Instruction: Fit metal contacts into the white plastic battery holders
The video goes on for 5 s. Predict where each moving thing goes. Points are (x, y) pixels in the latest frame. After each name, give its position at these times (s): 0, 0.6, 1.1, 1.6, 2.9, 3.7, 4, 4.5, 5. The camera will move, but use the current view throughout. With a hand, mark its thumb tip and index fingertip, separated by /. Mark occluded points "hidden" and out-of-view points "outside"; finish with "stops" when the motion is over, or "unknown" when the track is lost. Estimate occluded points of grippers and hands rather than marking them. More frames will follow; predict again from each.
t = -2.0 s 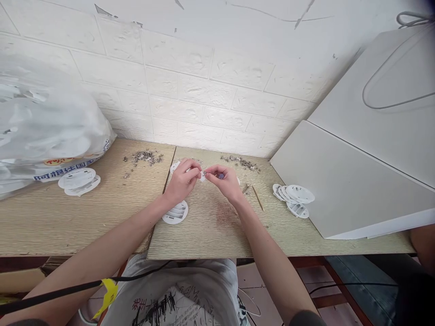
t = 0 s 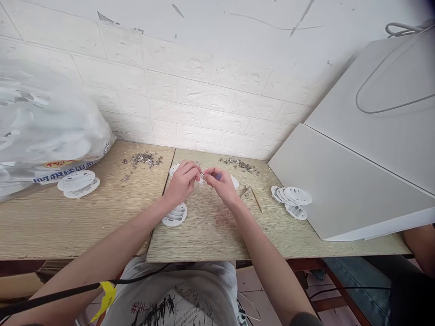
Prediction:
small screwdriver with purple-blue handle: (217, 177) (228, 173) (217, 178) (215, 180) (222, 174) (230, 170) (226, 171) (229, 168) (228, 167)
left hand: (193, 174)/(198, 182) (193, 175)/(199, 167) (198, 178)/(203, 178) (203, 175)/(206, 177) (204, 172)/(209, 169) (197, 163)/(202, 168) (199, 164)/(206, 171) (195, 162)/(200, 167) (193, 161)/(198, 167)
right hand: (203, 176)/(204, 177) (214, 169)/(214, 168) (206, 174)/(205, 175) (205, 176)/(205, 178) (212, 170)/(213, 171) (247, 155)/(228, 163) (212, 167)/(211, 171) stops

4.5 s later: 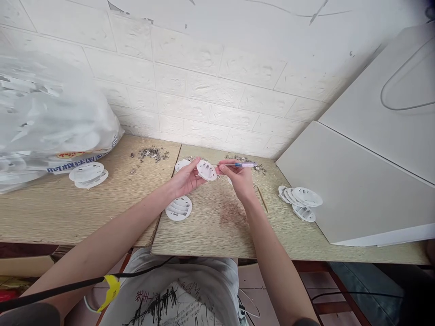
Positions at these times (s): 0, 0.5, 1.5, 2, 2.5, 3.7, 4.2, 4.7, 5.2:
small screwdriver with purple-blue handle: (237, 165) (235, 164) (235, 165) (232, 167) (233, 162) (238, 162) (235, 166) (225, 180) (222, 181)
left hand: (201, 157)/(206, 163) (199, 157)/(204, 164) (199, 158)/(205, 164) (200, 157)/(205, 164) (203, 157)/(208, 163) (204, 158)/(209, 163) (204, 160)/(207, 163) (209, 167)/(209, 167) (211, 170)/(207, 167)
right hand: (220, 164)/(220, 164) (220, 164)/(219, 165) (219, 165)/(219, 166) (217, 167)/(216, 168) (219, 166)/(216, 169) (220, 164)/(217, 166) (220, 166)/(216, 165) (210, 169)/(209, 170) (214, 171)/(213, 173)

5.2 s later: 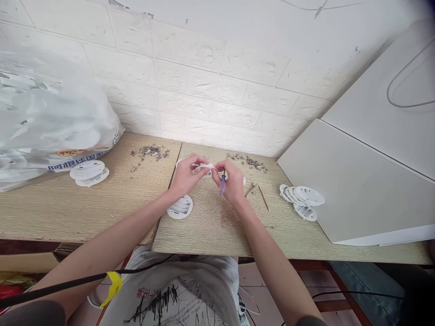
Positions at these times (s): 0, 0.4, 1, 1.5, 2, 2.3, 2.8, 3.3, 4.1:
white round plastic battery holder: (207, 168) (208, 169) (207, 180) (207, 189) (206, 190) (206, 190) (206, 191) (206, 190) (252, 166)
small screwdriver with purple-blue handle: (223, 179) (221, 180) (221, 179) (215, 180) (213, 180) (212, 180) (209, 183) (212, 187) (267, 168)
left hand: (212, 168)/(208, 165) (209, 169)/(206, 172) (208, 173)/(209, 172) (206, 183)/(208, 182) (206, 184)/(207, 184) (206, 184)/(206, 184) (206, 185)/(205, 184) (205, 185)/(204, 184) (204, 196)/(204, 188)
right hand: (215, 169)/(214, 172) (214, 169)/(213, 172) (214, 174)/(211, 172) (213, 183)/(211, 185) (214, 183)/(211, 187) (214, 184)/(211, 187) (213, 186)/(209, 186) (211, 186)/(208, 183) (258, 159)/(258, 155)

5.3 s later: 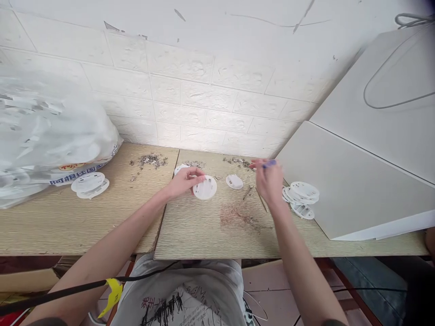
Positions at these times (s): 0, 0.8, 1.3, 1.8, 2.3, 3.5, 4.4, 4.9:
white round plastic battery holder: (205, 187) (193, 170) (191, 174) (193, 177) (199, 184) (196, 178) (197, 176) (203, 174)
small screwdriver with purple-blue handle: (266, 165) (213, 177) (216, 171) (215, 167) (205, 170) (209, 172) (215, 169) (216, 170)
left hand: (207, 179)/(204, 179) (193, 170)/(190, 165) (199, 177)/(195, 166) (200, 178)/(197, 168) (210, 183)/(204, 182) (205, 176)/(202, 176) (203, 177)/(202, 169) (209, 179)/(206, 164)
right hand: (259, 160)/(250, 168) (220, 177)/(215, 179) (218, 173)/(215, 177) (211, 170)/(211, 173) (204, 174)/(204, 174) (203, 173)/(205, 178) (207, 173)/(208, 176) (211, 173)/(212, 176)

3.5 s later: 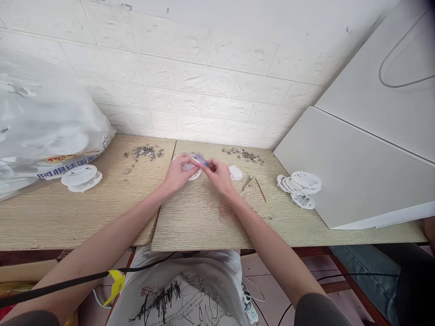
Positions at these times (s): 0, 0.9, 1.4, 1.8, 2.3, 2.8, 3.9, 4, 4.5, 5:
white round plastic battery holder: (193, 169) (194, 168) (200, 165) stops
small screwdriver with purple-blue handle: (206, 163) (213, 159) (214, 160) (217, 159) (215, 158) (213, 158) (212, 162) (210, 162) (208, 165) (214, 160)
left hand: (202, 167)/(199, 167) (200, 168)/(199, 160) (206, 169)/(203, 155) (207, 173)/(205, 159) (209, 174)/(205, 161) (210, 176)/(206, 163) (210, 176)/(206, 164) (209, 176)/(204, 164) (207, 174)/(202, 164) (205, 170)/(202, 163)
right hand: (200, 164)/(203, 169) (204, 164)/(206, 167) (209, 164)/(210, 167) (210, 161)/(213, 166) (209, 160)/(216, 167) (210, 162)/(212, 168) (208, 163)/(214, 171) (208, 163)/(211, 171) (207, 167)/(204, 170) (207, 162)/(212, 166)

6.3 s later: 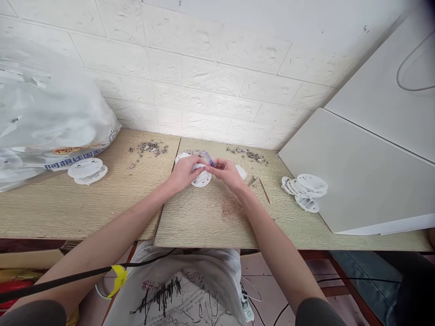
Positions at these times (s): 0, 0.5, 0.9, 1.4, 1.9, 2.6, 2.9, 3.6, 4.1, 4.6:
small screwdriver with purple-blue handle: (211, 162) (224, 156) (224, 154) (223, 157) (225, 158) (222, 158) (220, 160) (218, 161) (216, 163) (218, 159)
right hand: (206, 167)/(207, 168) (224, 148)/(216, 161) (224, 149)/(217, 156) (207, 162)/(206, 165) (209, 160)/(208, 164) (207, 160)/(208, 166) (206, 162)/(206, 167) stops

